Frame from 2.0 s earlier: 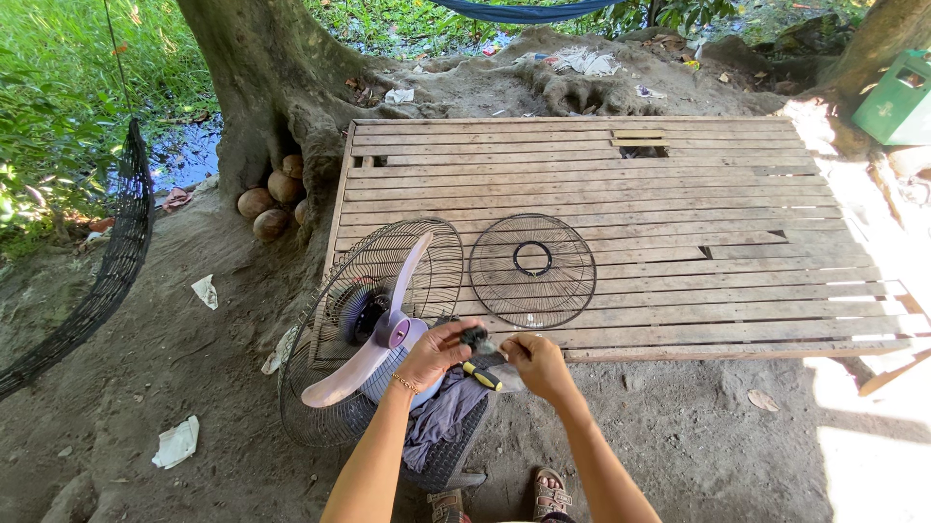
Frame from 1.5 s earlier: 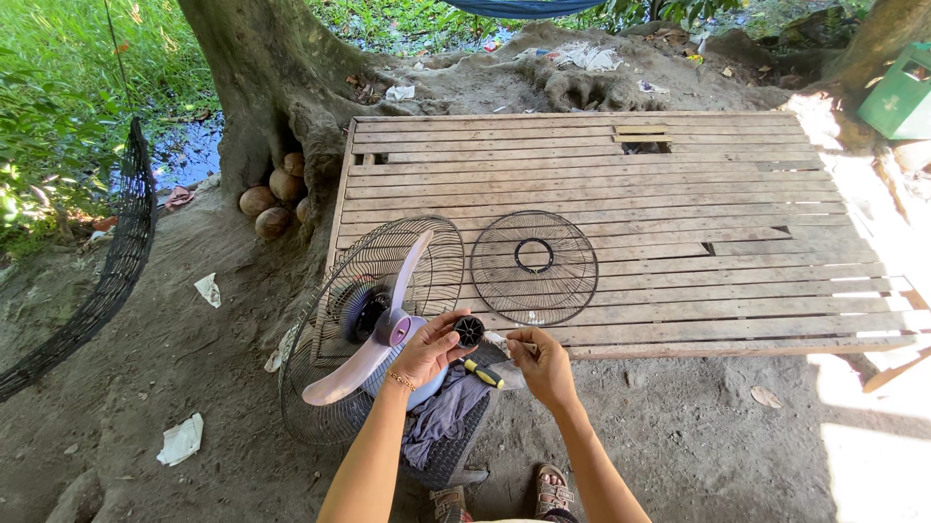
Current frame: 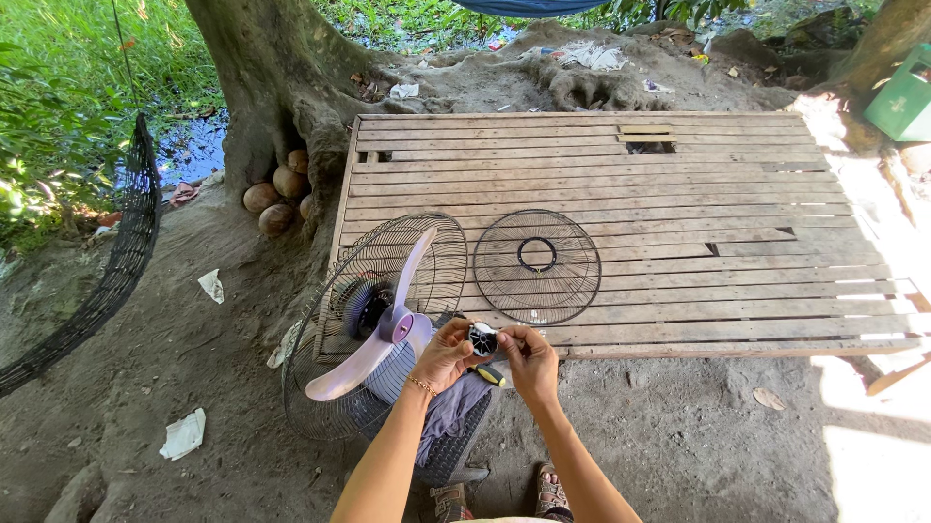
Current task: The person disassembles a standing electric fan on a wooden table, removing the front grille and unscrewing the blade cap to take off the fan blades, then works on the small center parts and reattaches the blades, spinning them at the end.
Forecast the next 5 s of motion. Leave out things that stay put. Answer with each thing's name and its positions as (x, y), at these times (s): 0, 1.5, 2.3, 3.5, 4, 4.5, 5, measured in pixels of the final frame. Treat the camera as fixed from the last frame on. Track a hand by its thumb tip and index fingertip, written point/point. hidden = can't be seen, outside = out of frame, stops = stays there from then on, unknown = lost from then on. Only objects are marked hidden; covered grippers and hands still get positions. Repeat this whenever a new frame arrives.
small white-headed cleaning brush: (496, 334) (530, 330) (512, 344) (504, 345) (502, 346) (515, 339) (519, 345)
left hand: (470, 344)/(474, 325) (494, 353)/(492, 322) (503, 358)/(484, 325) (501, 359)/(487, 329) (500, 360)/(487, 331) (494, 369)/(484, 331) (502, 370)/(493, 330)
right hand: (500, 338)/(501, 335) (540, 334)/(536, 337) (519, 344)/(527, 350) (510, 335)/(521, 344) (509, 335)/(521, 347) (521, 327)/(525, 341) (526, 333)/(534, 346)

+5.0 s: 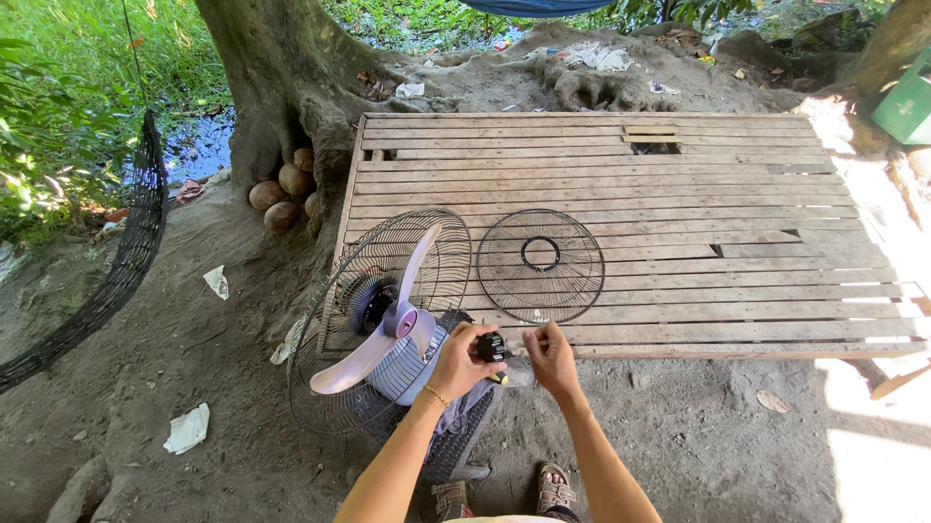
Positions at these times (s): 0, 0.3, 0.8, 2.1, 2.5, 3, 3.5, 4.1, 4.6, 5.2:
left hand: (504, 368)/(496, 328) (499, 361)/(498, 317) (505, 354)/(490, 324) (503, 355)/(486, 321) (502, 353)/(486, 320) (501, 356)/(494, 321) (503, 362)/(497, 328) (504, 356)/(491, 324) (500, 354)/(486, 325) (495, 345)/(491, 314)
right hand: (528, 332)/(536, 344) (520, 329)/(512, 349) (516, 325)/(521, 339) (517, 329)/(528, 340) (517, 326)/(529, 338) (523, 321)/(532, 336) (517, 323)/(528, 332) (519, 324)/(528, 338) (517, 325)/(527, 335) (528, 324)/(535, 340)

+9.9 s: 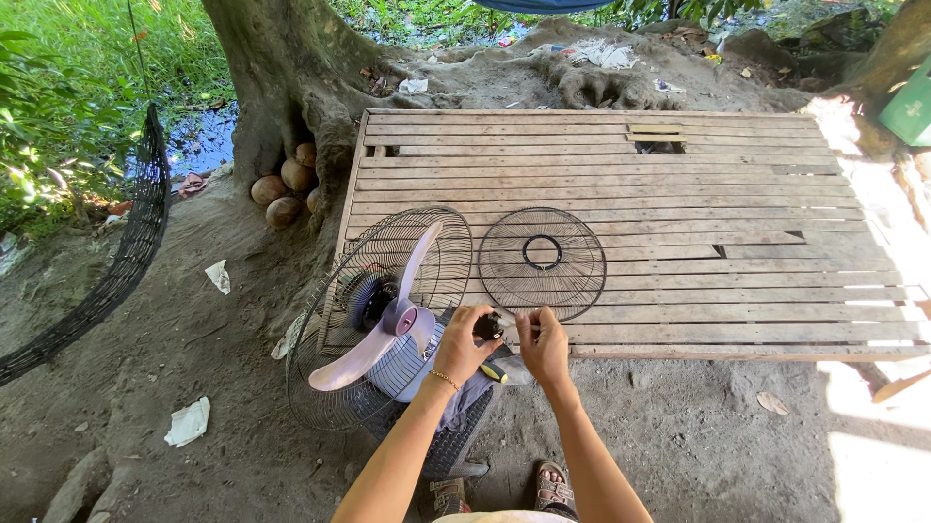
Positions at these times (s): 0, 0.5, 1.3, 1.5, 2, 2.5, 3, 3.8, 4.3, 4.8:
small white-headed cleaning brush: (514, 324) (517, 327) (519, 324) (519, 323) (529, 329) (518, 324) (524, 328) (519, 327) (526, 321) (533, 333)
left hand: (500, 342)/(489, 311) (499, 339)/(485, 311) (495, 344)/(495, 317) (496, 344)/(495, 317) (489, 337)/(493, 309) (495, 345)/(492, 317) (506, 343)/(497, 311) (502, 333)/(483, 303) (509, 332)/(499, 302) (478, 319)/(483, 317)
right hand: (519, 312)/(530, 327) (519, 321)/(531, 334) (523, 310)/(534, 322) (523, 310)/(535, 325) (539, 317)/(545, 334) (525, 316)/(536, 330) (531, 317)/(539, 335) (522, 317)/(534, 330) (534, 313)/(540, 328) (540, 323)/(543, 337)

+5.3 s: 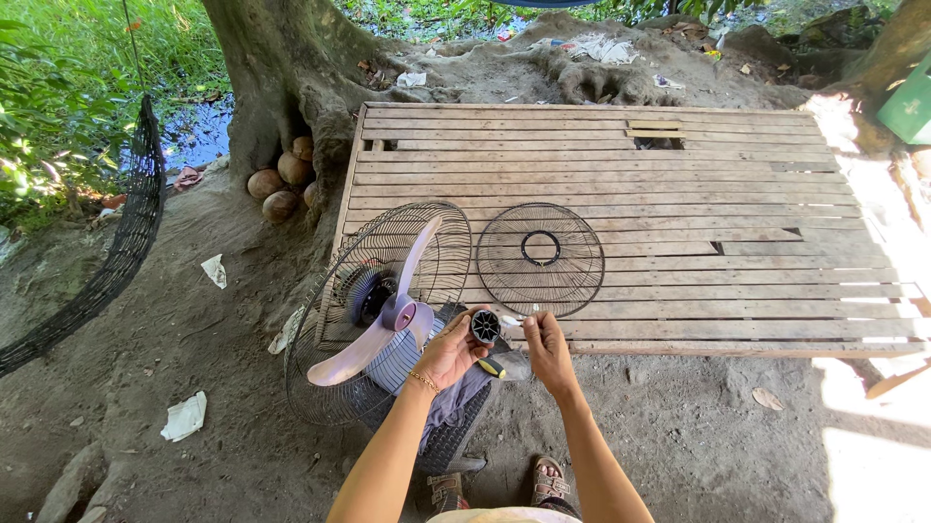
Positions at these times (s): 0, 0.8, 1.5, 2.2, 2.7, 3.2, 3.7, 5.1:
black round blade cap: (484, 325) (483, 325) (479, 325) (476, 316) (474, 311) (477, 318) (461, 326) (476, 345)
small white-headed cleaning brush: (518, 323) (500, 335) (496, 338) (494, 337) (490, 329) (487, 327) (486, 343) (493, 333)
left hand: (466, 316)/(485, 309) (468, 312)/(489, 310) (463, 316)/(479, 305) (462, 314)/(470, 299) (463, 314)/(469, 296) (468, 320)/(474, 304) (455, 312)/(462, 309) (467, 320)/(483, 331)
right hand: (529, 319)/(528, 329) (510, 326)/(517, 332) (504, 335)/(510, 335) (505, 329)/(514, 341) (498, 336)/(504, 337) (489, 338)/(497, 339) (492, 340)/(503, 342) (497, 333)/(500, 327)

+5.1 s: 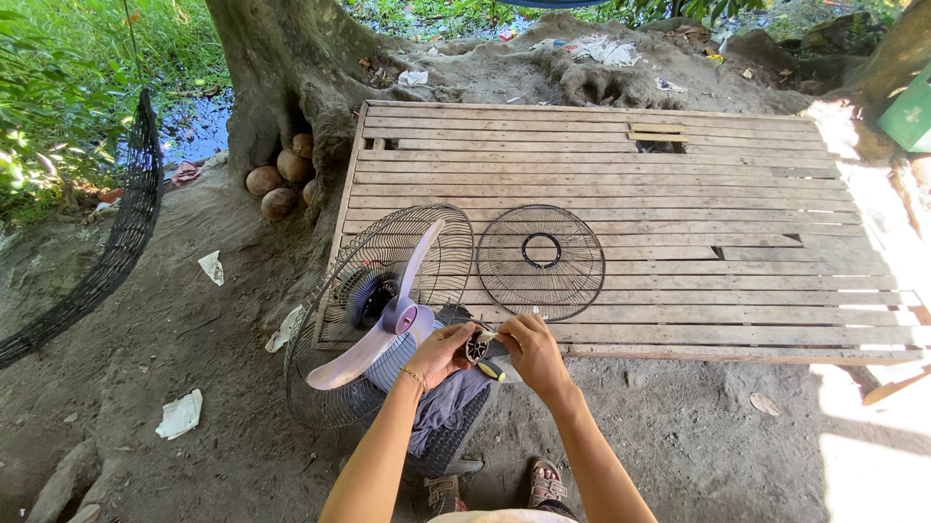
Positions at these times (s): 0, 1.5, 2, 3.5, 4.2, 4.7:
black round blade cap: (476, 347) (470, 333) (469, 342) (450, 339) (430, 329) (435, 323)
small white-headed cleaning brush: (493, 336) (490, 330) (481, 337) (471, 344) (448, 338) (451, 336)
left hand: (468, 322)/(483, 333) (455, 314)/(466, 321) (458, 323)/(463, 332) (438, 327)/(445, 331) (413, 324)/(411, 302) (424, 331)/(417, 304)
right hand: (498, 336)/(501, 331) (504, 332)/(508, 332) (493, 342)/(498, 340) (438, 355)/(447, 319) (420, 339)/(441, 314) (423, 336)/(443, 312)

